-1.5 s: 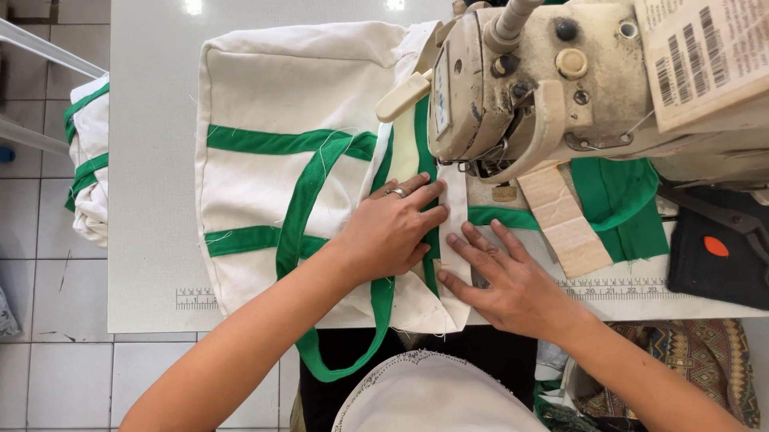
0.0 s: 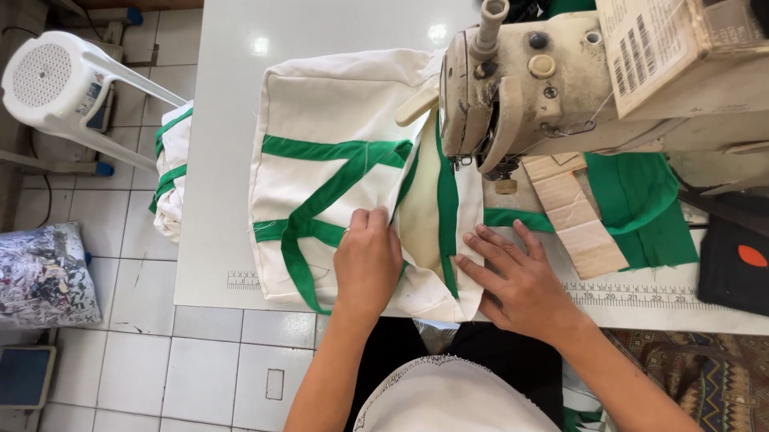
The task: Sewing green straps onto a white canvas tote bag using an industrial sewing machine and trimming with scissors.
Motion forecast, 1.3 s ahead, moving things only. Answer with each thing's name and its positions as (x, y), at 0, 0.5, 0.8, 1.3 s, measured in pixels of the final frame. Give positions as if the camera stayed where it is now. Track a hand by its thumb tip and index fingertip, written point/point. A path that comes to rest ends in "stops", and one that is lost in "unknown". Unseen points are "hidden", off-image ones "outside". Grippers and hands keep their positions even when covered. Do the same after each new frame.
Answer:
left hand: (393, 235)/(383, 220) (394, 246)/(381, 210) (399, 258)/(418, 247) (404, 272)/(423, 229)

